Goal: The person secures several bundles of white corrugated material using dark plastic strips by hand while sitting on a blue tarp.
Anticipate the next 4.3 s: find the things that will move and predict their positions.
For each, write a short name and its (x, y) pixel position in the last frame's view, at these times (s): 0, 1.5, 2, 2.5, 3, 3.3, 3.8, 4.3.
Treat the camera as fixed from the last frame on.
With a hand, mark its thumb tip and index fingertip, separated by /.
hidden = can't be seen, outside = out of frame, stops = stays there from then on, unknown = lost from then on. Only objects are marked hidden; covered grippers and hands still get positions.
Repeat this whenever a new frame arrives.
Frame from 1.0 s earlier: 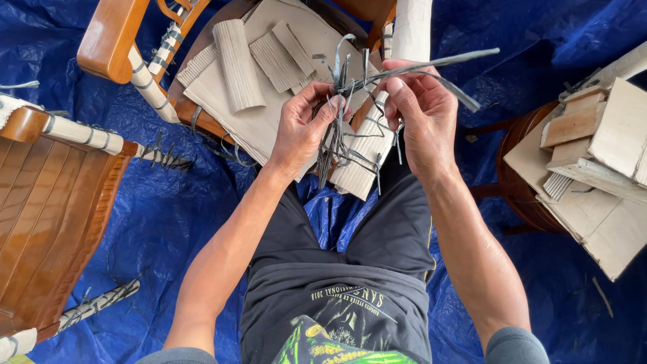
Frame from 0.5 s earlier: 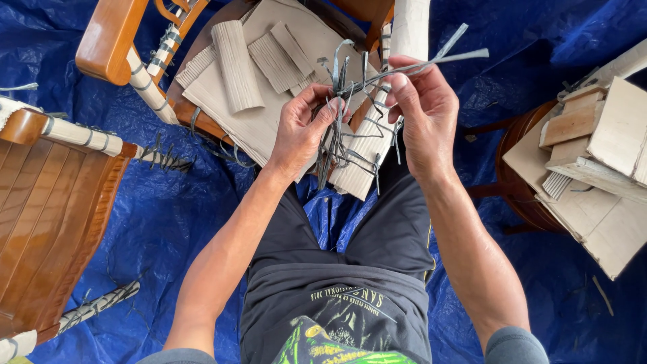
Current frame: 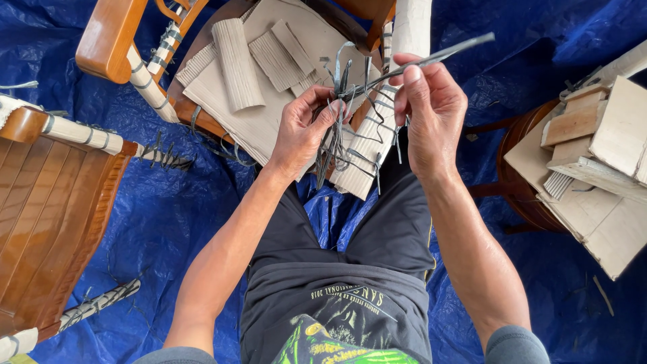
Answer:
bunch of dark plastic strips: (337, 125) (284, 113) stops
single grey plastic strip: (417, 65) (486, 112) (436, 68) (454, 77) (457, 70) (451, 76) (461, 74) (457, 65)
left hand: (339, 107)/(343, 102) (349, 74)/(333, 54) (419, 41)/(393, 18) (428, 41)/(401, 26) (424, 36)/(404, 29) (397, 34)/(404, 46) (402, 28)/(398, 27) (414, 20)/(409, 20)
right hand: (411, 67)/(395, 62) (516, 64)/(504, 64) (439, 27)/(444, 28) (433, 38)/(420, 41) (419, 15)/(421, 47) (413, 20)/(416, 49) (405, 33)/(430, 52) (423, 23)/(440, 30)

